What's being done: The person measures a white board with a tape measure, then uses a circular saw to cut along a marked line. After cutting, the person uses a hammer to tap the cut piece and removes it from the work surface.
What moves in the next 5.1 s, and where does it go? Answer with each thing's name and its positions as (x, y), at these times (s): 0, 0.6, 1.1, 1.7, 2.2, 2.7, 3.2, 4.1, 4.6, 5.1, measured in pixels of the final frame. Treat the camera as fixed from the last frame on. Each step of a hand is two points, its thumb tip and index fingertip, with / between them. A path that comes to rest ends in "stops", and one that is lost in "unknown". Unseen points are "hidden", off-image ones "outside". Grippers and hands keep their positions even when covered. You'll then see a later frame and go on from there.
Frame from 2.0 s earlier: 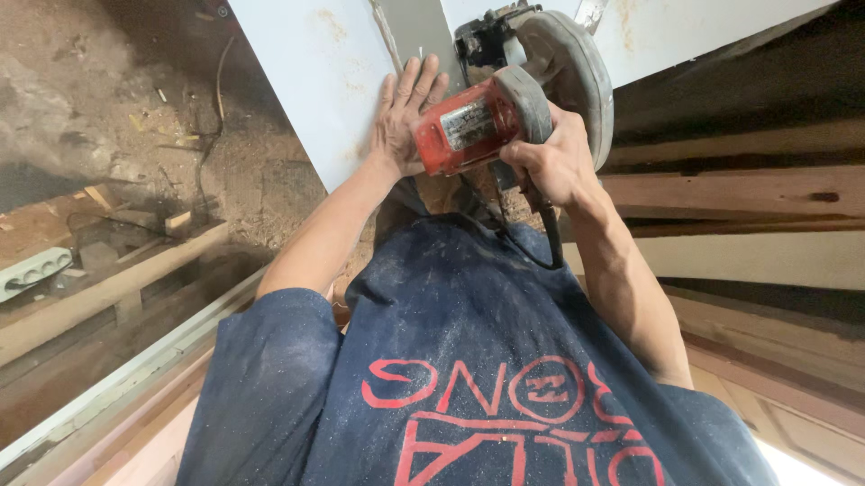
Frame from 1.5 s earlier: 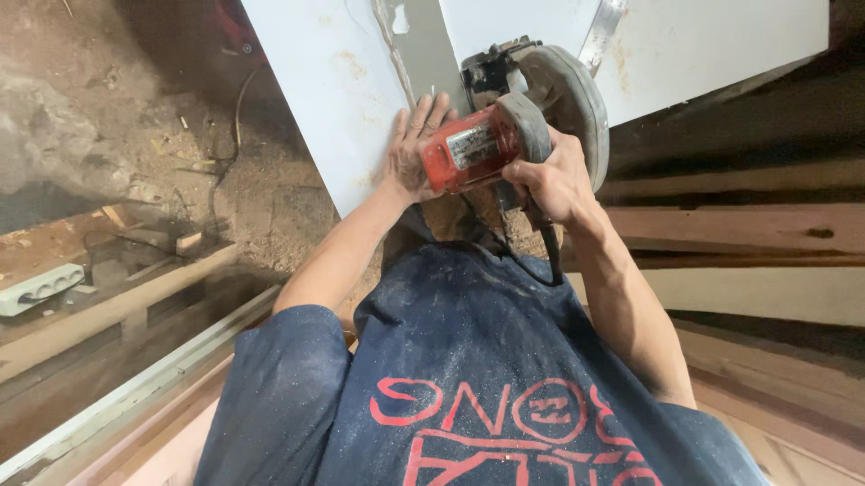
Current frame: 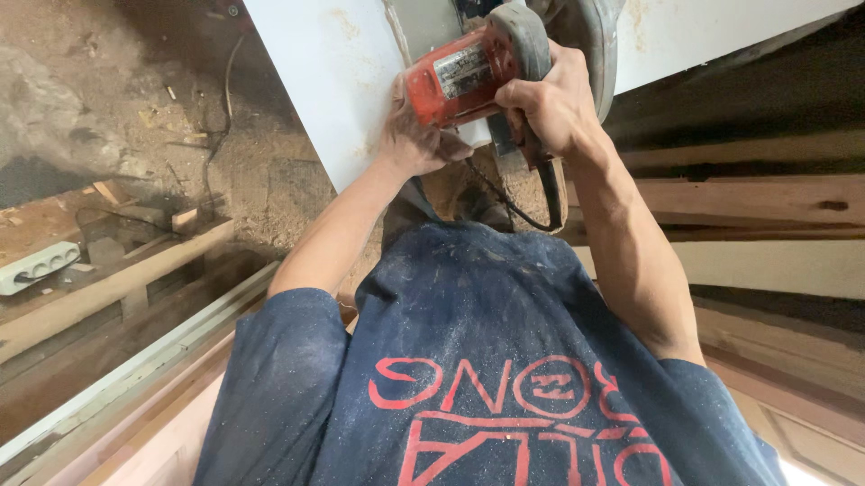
red and grey circular saw: (516, 57) (511, 39) (506, 24) (500, 2) outside outside outside outside outside outside
left hand: (478, 148)/(468, 92) (474, 150)/(455, 84) (469, 158)/(446, 85) (471, 157)/(451, 78) (471, 155)/(452, 76) (470, 149)/(451, 74) (468, 152)/(451, 74) (451, 87)/(433, 8) (458, 83)/outside (459, 84)/outside
right hand: (506, 90)/(500, 66) (502, 73)/(499, 54) (494, 52)/(496, 35) (493, 37)/(492, 28) (490, 17)/(489, 5) outside outside outside outside outside

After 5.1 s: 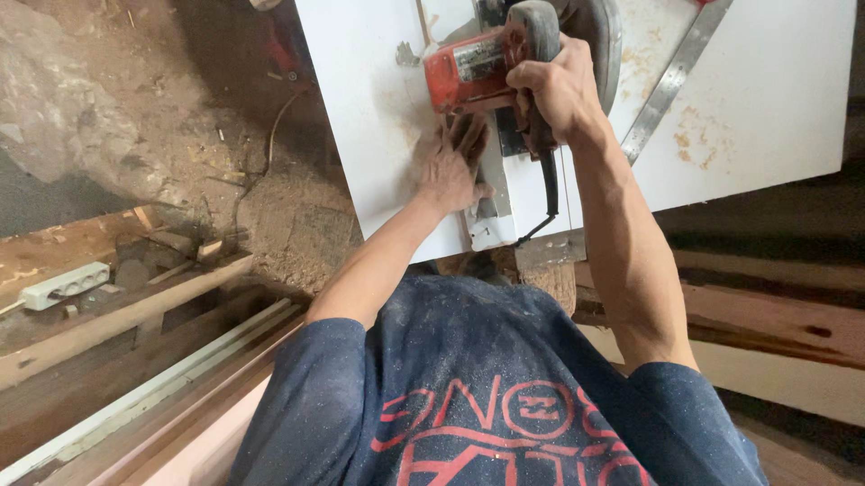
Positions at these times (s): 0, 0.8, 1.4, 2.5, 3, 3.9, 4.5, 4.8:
red and grey circular saw: (523, 59) (518, 40) (526, 13) hidden (527, 42) stops
left hand: (494, 195)/(484, 126) (493, 195)/(486, 125) (492, 190)/(486, 122) (461, 258)/(450, 242) (356, 221)/(353, 209) (254, 44)/(253, 29) outside outside
right hand: (515, 72)/(518, 63) (511, 45)/(519, 70) (510, 28)/(510, 20) unknown

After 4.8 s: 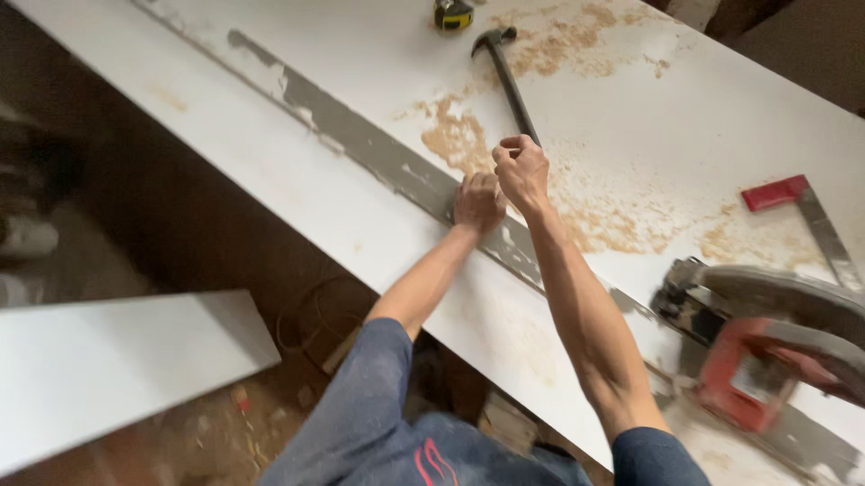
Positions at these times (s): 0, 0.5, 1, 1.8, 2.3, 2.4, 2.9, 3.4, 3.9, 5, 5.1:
black and yellow tape measure: (453, 14) (457, 17) (437, 74) outside outside outside outside (763, 479) outside outside outside
black power cord: outside outside outside outside outside outside outside outside (813, 435) outside (728, 466)
left hand: (501, 194)/(494, 180) (496, 179)/(485, 158) (493, 184)/(487, 175) outside outside outside outside outside outside outside outside
right hand: (498, 150)/(503, 144) (442, 33)/outside (425, 77)/(453, 68) outside outside outside outside (809, 475)/(784, 451) outside outside outside

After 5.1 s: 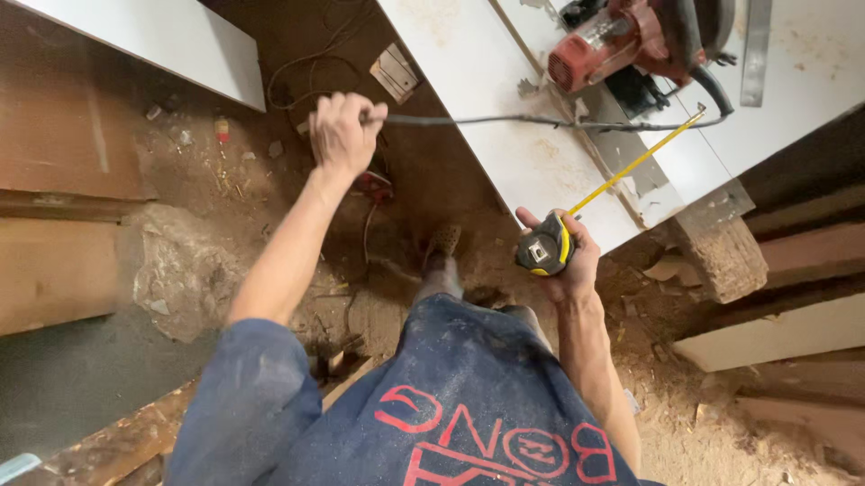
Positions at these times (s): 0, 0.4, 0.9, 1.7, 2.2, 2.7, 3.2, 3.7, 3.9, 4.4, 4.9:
black and yellow tape measure: (545, 247) (524, 212) (541, 255) (510, 318) (522, 318) (518, 314) (525, 313) stops
black power cord: (541, 120) (548, 79) (557, 113) stops
left hand: (384, 110)/(369, 120) outside (609, 229)/(598, 228) (607, 263)/(628, 254) (600, 260)/(622, 253) (598, 263)/(621, 256) (595, 268)/(616, 262) stops
right hand: (570, 217)/(553, 216) (553, 190)/(539, 188) (570, 244)/(556, 242) (535, 305)/(523, 307) (541, 301)/(526, 303) (533, 298)/(522, 301) (541, 304)/(530, 306) (544, 306)/(533, 308) stops

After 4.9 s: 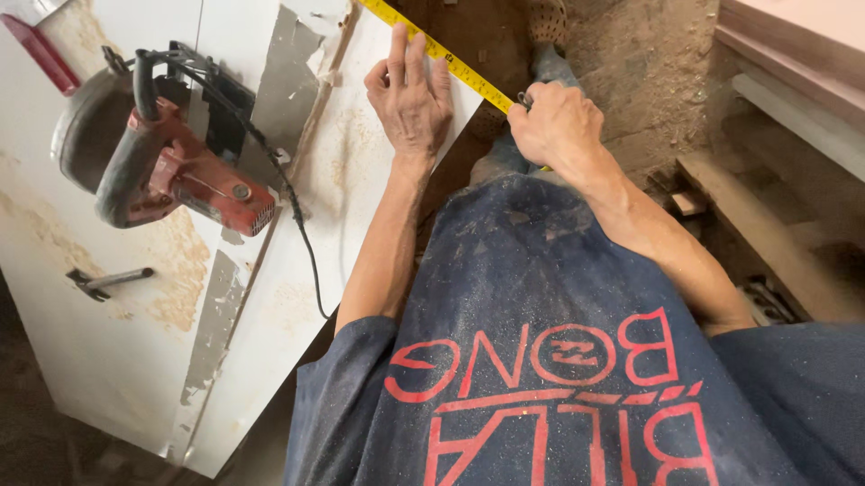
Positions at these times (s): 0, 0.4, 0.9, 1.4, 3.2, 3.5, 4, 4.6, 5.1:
red and grey circular saw: (155, 155) (155, 155) (155, 155) (155, 155) (155, 155) (155, 155) (155, 155) (155, 155) (167, 172)
black and yellow tape measure: (534, 128) (534, 129) (527, 136) (536, 140) outside outside outside outside outside
left hand: (441, 62)/(419, 37) (440, 62)/(418, 37) (438, 65)/(414, 36) (442, 66)/(416, 40) (334, 88)/(300, 103) (336, 87)/(303, 103) (332, 87)/(308, 103) (290, 218)/(284, 222) (267, 222)/(240, 259)
right hand: (517, 108)/(530, 103) (516, 108)/(530, 104) (512, 108)/(530, 108) (519, 103)/(541, 104) outside unknown

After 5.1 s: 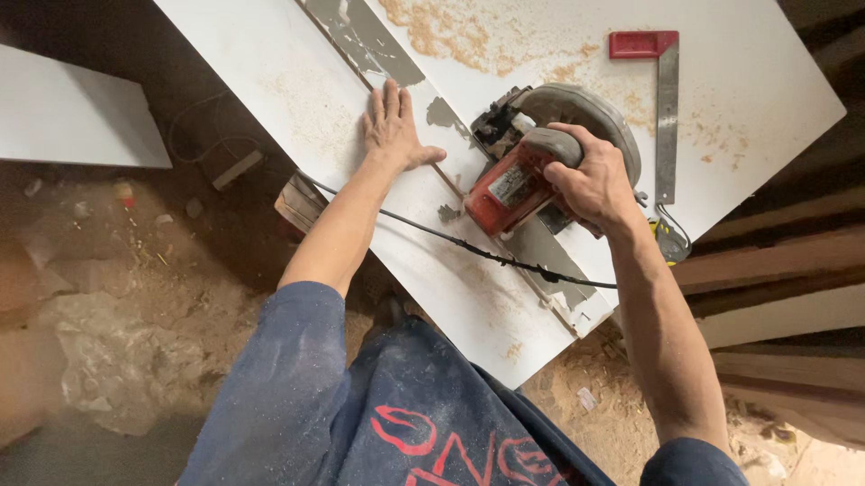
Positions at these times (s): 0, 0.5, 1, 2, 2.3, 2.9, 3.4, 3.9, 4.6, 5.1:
red and grey circular saw: (551, 162) (551, 159) (543, 150) (519, 124) (512, 112) (494, 95) (481, 78) (467, 59) (454, 39) (444, 27)
left hand: (442, 162)/(402, 89) (444, 159)/(401, 87) (444, 161)/(402, 88) (447, 160)/(403, 88) (440, 150)/(405, 87) (414, 143)/(403, 88) (393, 126)/(388, 77) (411, 143)/(385, 72) (424, 149)/(402, 78) (421, 150)/(394, 78)
right hand: (552, 168)/(552, 129) (546, 167)/(545, 128) (535, 156)/(537, 118) (507, 124)/(509, 87) (497, 111)/(498, 75) (477, 86)/(481, 51) (461, 67)/(465, 35) (446, 46)/(450, 11) (429, 22)/outside (421, 8)/outside

